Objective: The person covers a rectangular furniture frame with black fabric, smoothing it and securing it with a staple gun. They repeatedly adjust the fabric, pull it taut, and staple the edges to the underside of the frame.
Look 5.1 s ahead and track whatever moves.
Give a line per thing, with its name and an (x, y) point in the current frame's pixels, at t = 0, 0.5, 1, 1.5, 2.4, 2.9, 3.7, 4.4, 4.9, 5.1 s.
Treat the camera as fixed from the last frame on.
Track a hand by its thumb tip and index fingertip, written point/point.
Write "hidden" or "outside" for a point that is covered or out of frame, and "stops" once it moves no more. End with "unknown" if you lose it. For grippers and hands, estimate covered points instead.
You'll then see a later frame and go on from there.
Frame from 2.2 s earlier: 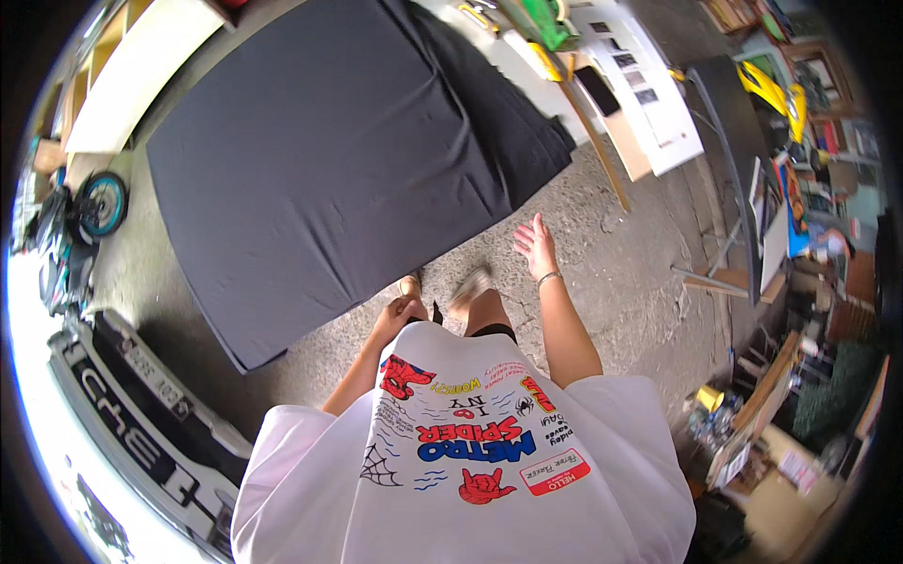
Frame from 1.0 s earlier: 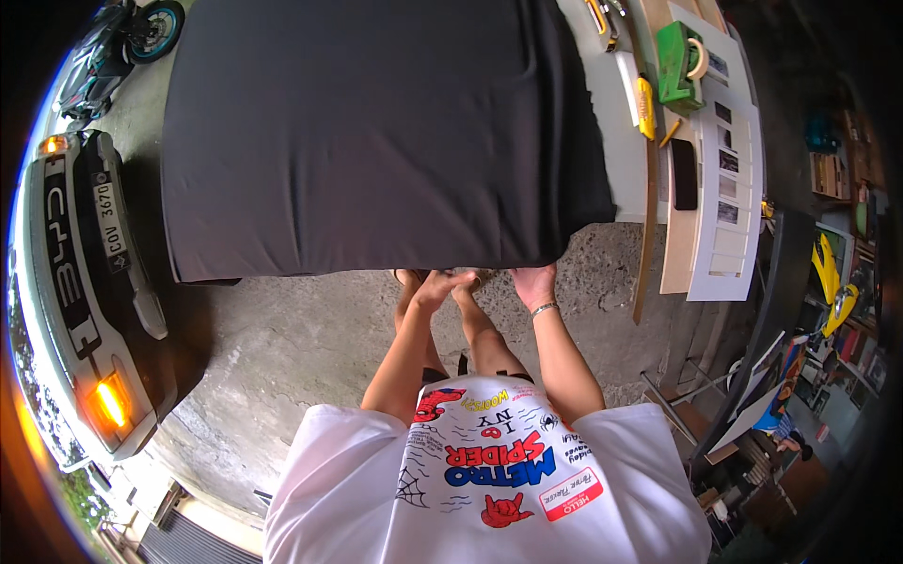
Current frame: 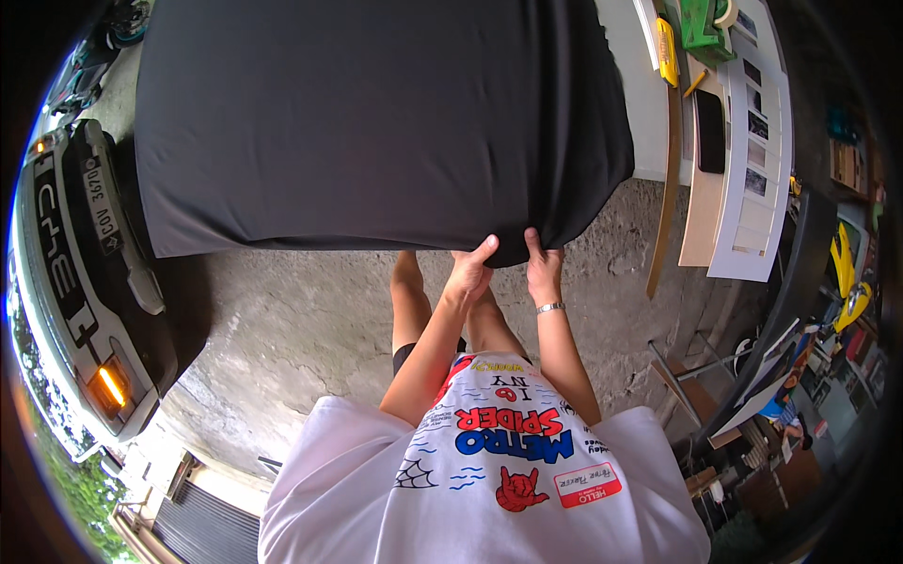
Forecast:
black fabric: (378, 120) (378, 123) (368, 124) (351, 110) (281, 124) (310, 121) (292, 79) (326, 71) (336, 95) (335, 102)
left hand: (498, 238)/(484, 213) (515, 227)/(498, 211) (514, 231)/(508, 219) (302, 272)/(301, 268) (173, 262)/(171, 261) (168, 265)/(165, 267) (172, 267)/(169, 269) (180, 265)/(175, 254) (170, 261)/(168, 256) (168, 260)/(166, 259)
right hand: (528, 227)/(535, 214) (525, 231)/(527, 222) (513, 235)/(538, 221) (537, 224)/(542, 215) (577, 226)/(586, 235) (559, 229)/(571, 238) (568, 236)/(574, 232) (557, 234)/(560, 224) (546, 234)/(553, 231) (546, 234)/(554, 232)

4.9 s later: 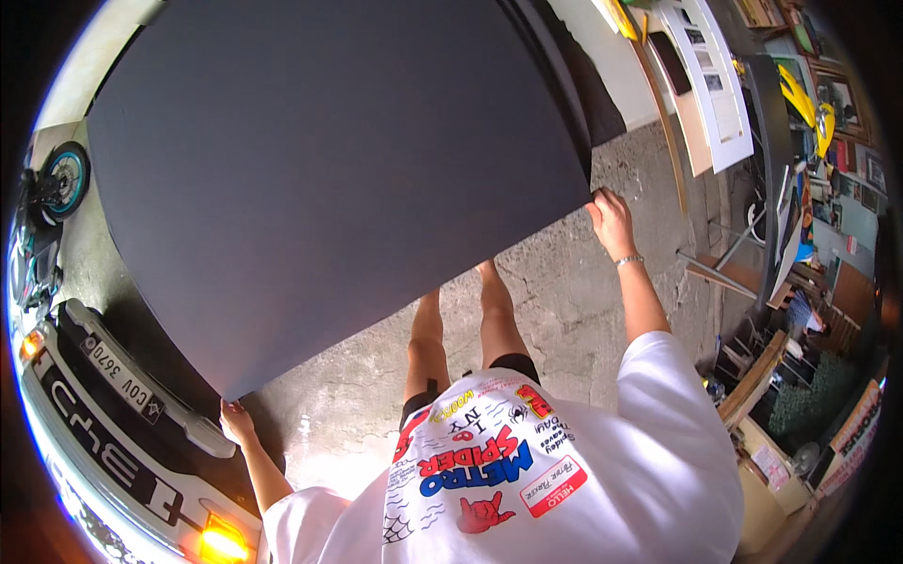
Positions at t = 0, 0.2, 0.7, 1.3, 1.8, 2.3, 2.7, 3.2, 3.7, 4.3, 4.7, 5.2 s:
black fabric: (339, 162) (342, 170) (346, 214) (358, 196) (416, 172) (431, 151) (415, 107) (400, 111) (358, 111) (394, 147) (424, 163) (438, 159)
left hand: (234, 401)/(229, 397) (232, 401)/(228, 401) (234, 395)/(225, 391) (237, 398)/(223, 401) (566, 214)/(570, 183) (561, 209)/(564, 180) (562, 214)/(562, 183) (556, 212)/(565, 184) (560, 208)/(575, 184) (558, 209)/(570, 182) (556, 208)/(570, 174) (550, 203)/(571, 173)
right hand: (589, 201)/(593, 196) (589, 201)/(595, 197) (591, 192)/(590, 184) (583, 193)/(580, 185) (561, 199)/(564, 190) (550, 202)/(558, 200) (564, 206)/(567, 198) outside outside outside (652, 95)/(637, 89) (542, 181)/(515, 152)

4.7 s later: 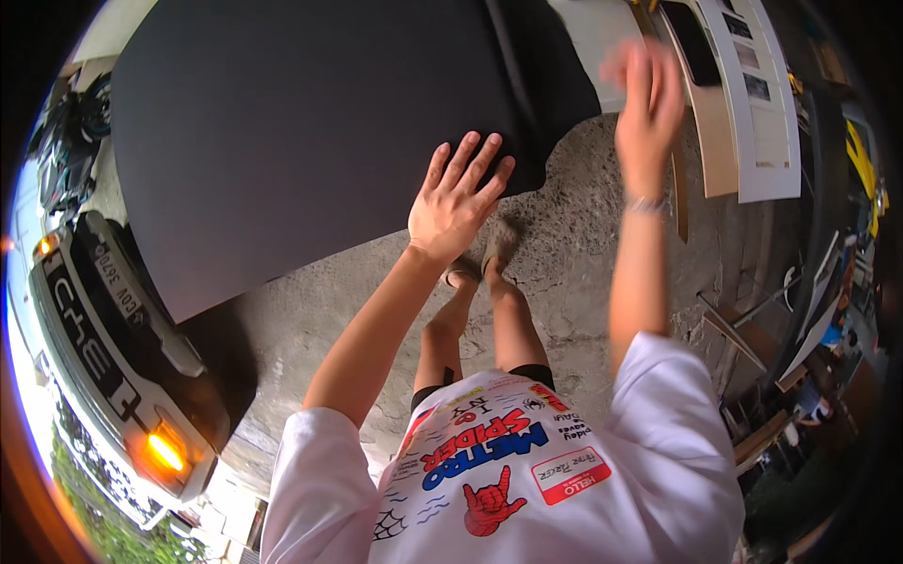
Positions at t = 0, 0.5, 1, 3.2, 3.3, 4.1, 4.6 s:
black fabric: (332, 127) (366, 124) (385, 197) (344, 158) (348, 152) (396, 174) (396, 185)
silver and yellow staple gun: hidden hidden hidden outside outside (528, 182) (518, 175)
left hand: (496, 201)/(514, 160) (484, 192)/(506, 157) (491, 177)/(507, 152) (489, 157)/(497, 141) (492, 154)/(501, 137) stops
right hand: (629, 60)/(615, 56) (513, 170)/(502, 134) (535, 197)/(491, 130) outside outside (506, 188)/(521, 186) (494, 180)/(509, 178)

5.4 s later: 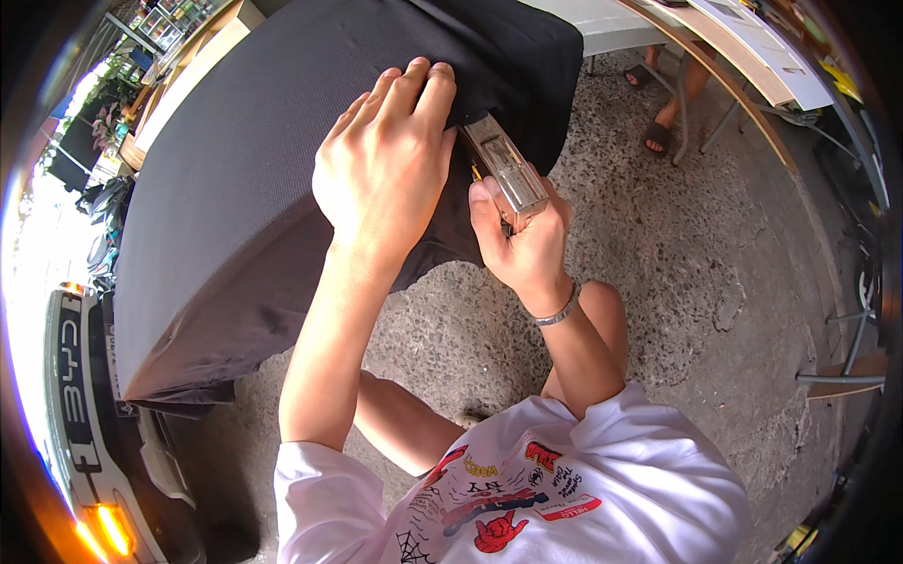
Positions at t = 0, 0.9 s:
black fabric: (296, 183) (312, 152)
silver and yellow staple gun: (501, 169) (563, 236)
right hand: (468, 195)/(498, 202) (545, 256)/(553, 257)

